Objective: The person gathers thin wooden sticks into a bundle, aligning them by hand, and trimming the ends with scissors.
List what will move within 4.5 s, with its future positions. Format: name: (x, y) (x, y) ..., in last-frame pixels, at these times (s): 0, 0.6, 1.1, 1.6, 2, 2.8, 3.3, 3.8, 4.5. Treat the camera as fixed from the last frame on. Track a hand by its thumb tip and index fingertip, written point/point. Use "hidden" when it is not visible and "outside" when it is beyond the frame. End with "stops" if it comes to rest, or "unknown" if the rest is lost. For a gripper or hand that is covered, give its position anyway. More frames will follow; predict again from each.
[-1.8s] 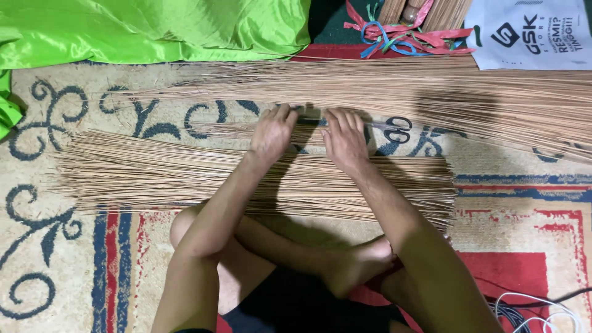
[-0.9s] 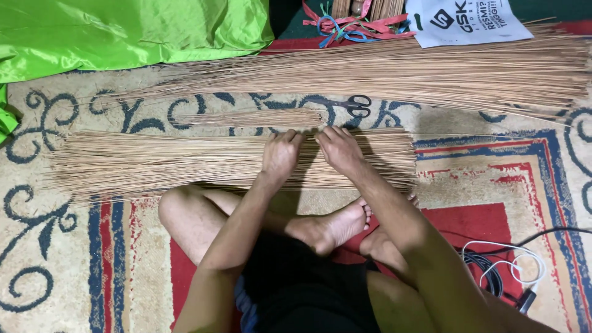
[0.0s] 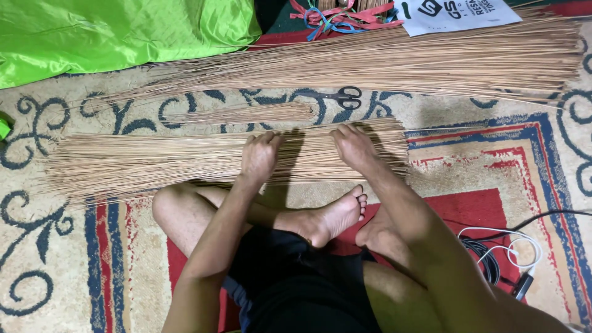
thin wooden stick: (301, 133) (274, 140) (277, 144) (282, 145) (278, 145) (274, 138) (274, 138) (274, 137) (285, 144)
left hand: (280, 143)/(283, 143) (298, 148)/(298, 149) (316, 150)/(321, 150) (323, 147)/(329, 145) (324, 147)/(327, 145) (316, 141)/(318, 142) (320, 139)/(323, 141) (322, 138)/(323, 142) (328, 146)/(328, 146)
right hand: (333, 139)/(336, 138) (320, 145)/(321, 143) (339, 146)/(338, 144) (406, 140)/(401, 136) (407, 140)/(404, 137) (412, 119)/(414, 114) (407, 116)/(417, 107) (407, 116)/(417, 111) (346, 142)/(342, 139)

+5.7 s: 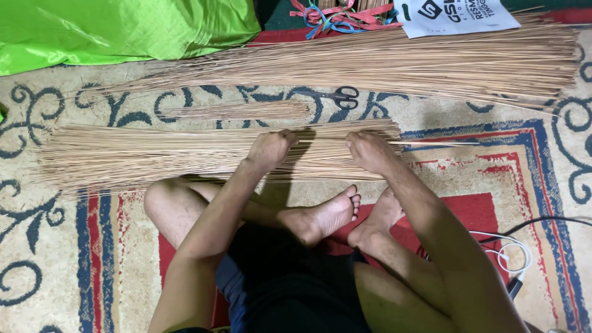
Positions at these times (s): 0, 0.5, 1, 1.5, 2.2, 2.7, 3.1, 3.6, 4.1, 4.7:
black-handled scissors: (335, 96) (335, 96) (335, 96) (335, 96) (335, 96) (335, 96) (335, 96) (335, 95) (335, 91) (282, 94)
thin wooden stick: (314, 140) (327, 139) (352, 143) (361, 146) (366, 150) (349, 147) (343, 139) (331, 133) (318, 124) (304, 125)
left hand: (285, 145)/(290, 143) (276, 148)/(282, 146) (294, 150)/(302, 145) (298, 152)/(302, 150) (286, 160)/(288, 161) (287, 164)/(286, 160) (276, 136)/(277, 123) (271, 127)/(274, 120) (271, 116)/(273, 107) (276, 117)/(279, 109)
right hand: (351, 147)/(348, 144) (360, 146)/(355, 142) (336, 148)/(333, 146) (327, 152)/(324, 149) (322, 160)/(318, 161) (291, 143)/(289, 147) (291, 140)/(289, 148) (345, 105)/(346, 98) (344, 109)/(349, 98) (288, 104)/(305, 92)

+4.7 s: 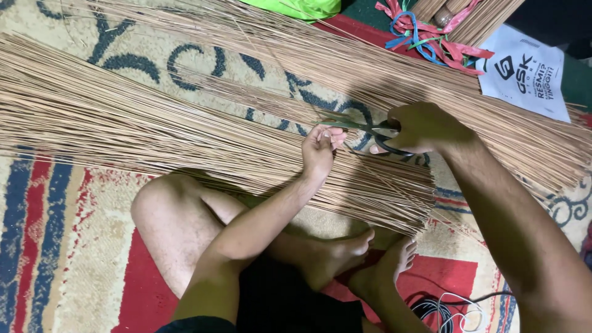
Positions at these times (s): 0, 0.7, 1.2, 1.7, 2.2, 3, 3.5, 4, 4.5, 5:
black-handled scissors: (365, 128) (356, 123) (351, 121) (344, 128) (339, 129) (400, 122) (394, 130) (404, 136) stops
thin wooden stick: (356, 157) (355, 158) (357, 160) (383, 181) (388, 185) (417, 202) (428, 214) (430, 205) (440, 211) (409, 194)
left hand: (326, 133)/(334, 126) (326, 131)/(336, 127) (323, 134)/(332, 130) (322, 139)/(330, 135) (323, 134)/(333, 132) (318, 135)/(324, 125) (312, 140)/(318, 130) (277, 130)/(280, 119) (323, 161)/(282, 148) (313, 173)/(312, 171)
right hand: (372, 147)/(393, 136) (367, 140)/(385, 126) (365, 136)/(381, 124) (357, 138)/(369, 123) (352, 138)/(364, 126) (408, 136)/(410, 128) (405, 149)/(407, 139) (378, 183)/(372, 188) (384, 193)/(378, 192) (399, 203)/(389, 198)

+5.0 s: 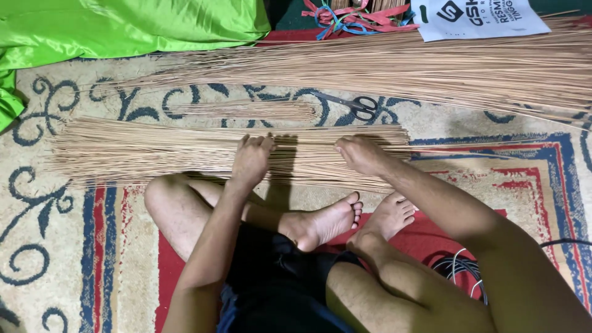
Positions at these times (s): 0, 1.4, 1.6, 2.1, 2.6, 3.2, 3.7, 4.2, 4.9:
thin wooden stick: (356, 145) (279, 146) (257, 148) (257, 145) (251, 145) hidden hidden hidden hidden
thin wooden stick: hidden hidden hidden hidden hidden hidden (296, 78) (291, 76) (297, 99)
left hand: (268, 151)/(269, 150) (282, 154)/(283, 154) (274, 155)/(273, 155) (278, 151)/(281, 150) (277, 151)/(281, 147) (274, 131)/(276, 126) (275, 88)/(272, 85) (272, 79)/(271, 79) (258, 112)/(259, 109)
right hand: (344, 154)/(338, 153) (366, 153)/(360, 144) (376, 154)/(367, 144) (376, 149)/(371, 146) (378, 153)/(372, 145) (344, 129)/(342, 123) (314, 89)/(314, 85) (306, 87)/(306, 81) (328, 106)/(327, 104)

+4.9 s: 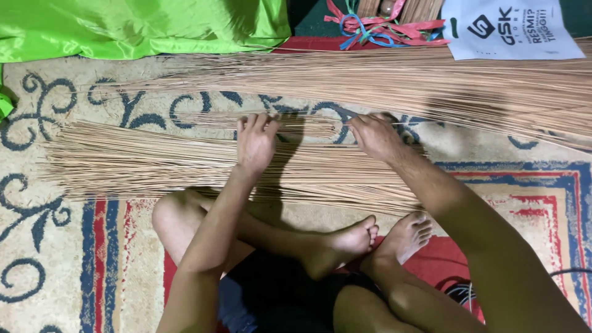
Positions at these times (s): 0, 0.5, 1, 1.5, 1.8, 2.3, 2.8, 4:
thin wooden stick: (319, 119) (340, 150) (337, 153) (337, 153) (339, 157) (316, 157) (280, 159) (267, 163)
left hand: (276, 131)/(277, 128) (332, 159)/(336, 159) (307, 158)/(312, 153) (293, 159)/(295, 159) (331, 166)/(330, 168) (299, 163)/(298, 162) (304, 168)/(312, 165) (303, 173)/(310, 169)
right hand: (351, 128)/(350, 126) (344, 158)/(344, 156) (370, 162)/(370, 159) (383, 161)/(382, 157) (359, 168)/(359, 166) (388, 165)/(387, 163) (380, 171)/(380, 169) (384, 172)/(384, 171)

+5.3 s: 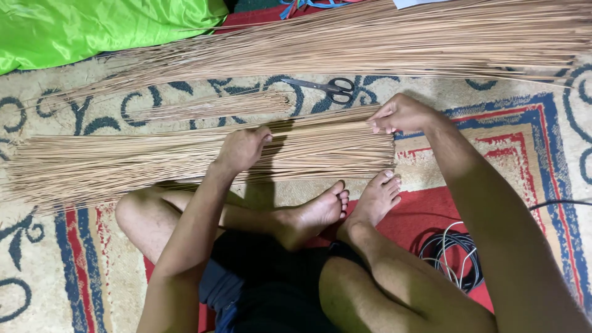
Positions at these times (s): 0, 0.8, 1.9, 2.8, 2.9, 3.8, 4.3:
thin wooden stick: (227, 143) (228, 144) (229, 147) (243, 144) (243, 142) (282, 134) (301, 134)
left hand: (266, 142)/(266, 141) (276, 143)/(273, 148) (276, 142)/(272, 148) (285, 144)/(285, 143) (288, 144)/(286, 144) (284, 147)/(287, 147) (267, 146)/(267, 142)
right hand: (377, 125)/(371, 123) (410, 71)/(366, 87) (407, 76)/(358, 97) (312, 139)/(310, 138) (311, 142)/(308, 141) (309, 145)/(304, 143) (324, 141)/(314, 138)

